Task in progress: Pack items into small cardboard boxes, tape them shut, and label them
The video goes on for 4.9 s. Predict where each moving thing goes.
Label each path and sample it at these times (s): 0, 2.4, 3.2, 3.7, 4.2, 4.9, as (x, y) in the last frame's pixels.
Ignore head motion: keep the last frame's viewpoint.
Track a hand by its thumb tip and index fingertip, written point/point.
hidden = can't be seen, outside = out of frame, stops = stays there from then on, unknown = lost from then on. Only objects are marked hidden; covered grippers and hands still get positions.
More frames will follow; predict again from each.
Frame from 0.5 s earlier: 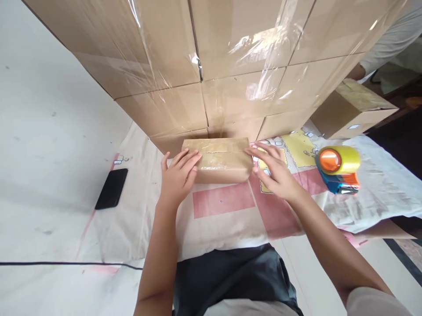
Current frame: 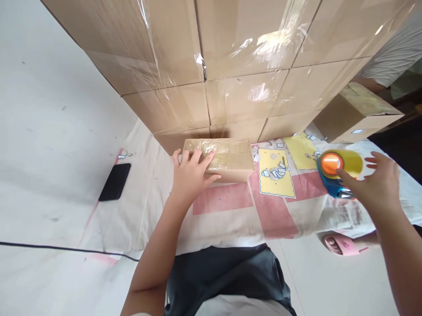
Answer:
small brown cardboard box: (219, 160) (210, 171) (210, 171) (210, 171) (210, 171) (216, 169)
blue and orange tape dispenser with yellow roll: (339, 171) (310, 314) (329, 175) stops
strip of clear tape: hidden (205, 205) (206, 207) (226, 207) (236, 199) (213, 164)
left hand: (222, 176)/(217, 154) (204, 216)/(208, 217) (199, 208)/(202, 209) (203, 209)/(208, 210) (196, 194)/(194, 196) (214, 181)/(201, 154)
right hand: (329, 169)/(363, 153) (316, 258)/(319, 285) (326, 163)/(330, 165) (246, 216)/(247, 194) (277, 197)/(278, 200) (218, 152)/(220, 156)

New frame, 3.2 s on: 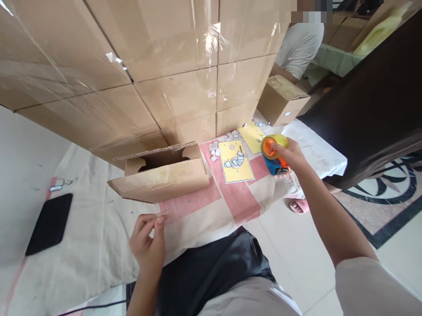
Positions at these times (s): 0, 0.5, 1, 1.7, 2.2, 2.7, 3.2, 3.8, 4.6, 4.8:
small brown cardboard box: (164, 176) (164, 176) (164, 176) (171, 172) (173, 170) (172, 170) (170, 171) (167, 167) stops
strip of clear tape: (169, 213) (187, 207) (182, 197) (163, 168) (167, 167) (171, 166) (171, 172) (167, 167) stops
left hand: (161, 217)/(167, 216) (164, 217)/(173, 216) (153, 203)/(153, 207) (174, 185)/(150, 160) (175, 184)/(160, 162) (170, 186)/(175, 174) (194, 200)/(194, 184) (189, 208)/(195, 204) (235, 185)/(238, 186) (232, 187)/(237, 185)
right hand: (270, 144)/(273, 144) (200, 210)/(197, 188) (215, 184)/(213, 187) (168, 154)/(171, 158) (172, 152)/(176, 157) (174, 150)/(179, 147) (167, 155)/(170, 148) (224, 134)/(217, 132) (239, 160)/(237, 162) (240, 158)/(239, 159)

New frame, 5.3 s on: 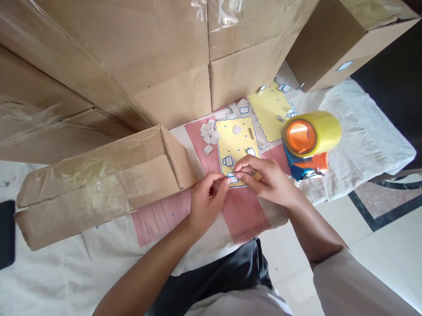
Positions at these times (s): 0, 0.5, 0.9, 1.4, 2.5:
small brown cardboard box: (102, 186) (102, 186) (102, 186) (102, 186) (127, 192)
small white and blue label sticker: (233, 177) (241, 160) (245, 154) (217, 169) (194, 182)
left hand: (229, 180)/(227, 181) (230, 179)/(228, 185) (232, 176)/(224, 179) (103, 211)/(69, 174) (95, 214)/(93, 184)
right hand: (237, 175)/(237, 174) (245, 157)/(245, 154) (249, 155)/(247, 157) (225, 170)/(215, 169) (194, 187)/(198, 188)

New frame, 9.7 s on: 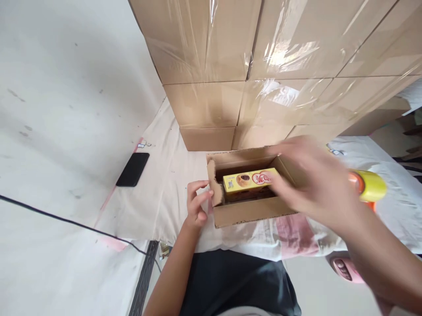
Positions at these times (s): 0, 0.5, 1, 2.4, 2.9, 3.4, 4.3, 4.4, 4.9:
blue and orange tape dispenser with yellow roll: (366, 188) (366, 188) (366, 188) (352, 220) (326, 233) (363, 260) outside outside outside
small brown cardboard box: (249, 189) (251, 188) (252, 183) (234, 183) stops
left hand: (202, 216)/(211, 192) (219, 208)/(217, 194) (215, 189)/(209, 164) (274, 208)/(268, 195) (322, 251)/(315, 266) (301, 294)/(295, 301) (207, 278)/(204, 288) (183, 258)/(172, 269) outside/(271, 232)
right hand: (268, 203)/(257, 182) (307, 189)/(279, 175) (304, 173)/(295, 147) (373, 217)/(351, 199) (356, 237)/(325, 242) outside/(378, 261) outside outside (390, 309)/outside

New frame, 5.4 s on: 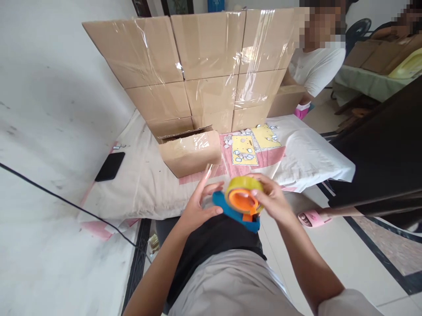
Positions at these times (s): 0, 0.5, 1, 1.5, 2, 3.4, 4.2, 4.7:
blue and orange tape dispenser with yellow roll: (241, 202) (274, 151) stops
strip of clear tape: (211, 174) (196, 192) (191, 190) (188, 190) (189, 190) (189, 145) (189, 147) (186, 148)
left hand: (221, 208)/(206, 170) (192, 198)/(193, 197) (193, 203)/(192, 203) (189, 194)/(189, 195) (193, 194)/(192, 189) (193, 156)/(186, 137) (189, 158)/(194, 149) (190, 161)/(192, 151)
right hand: (251, 186)/(248, 177) (268, 133)/(276, 130) (192, 182)/(194, 184) (191, 181)/(195, 190) (185, 179)/(183, 185) (187, 135)/(185, 138) (182, 138)/(190, 134) (179, 133)/(187, 137)

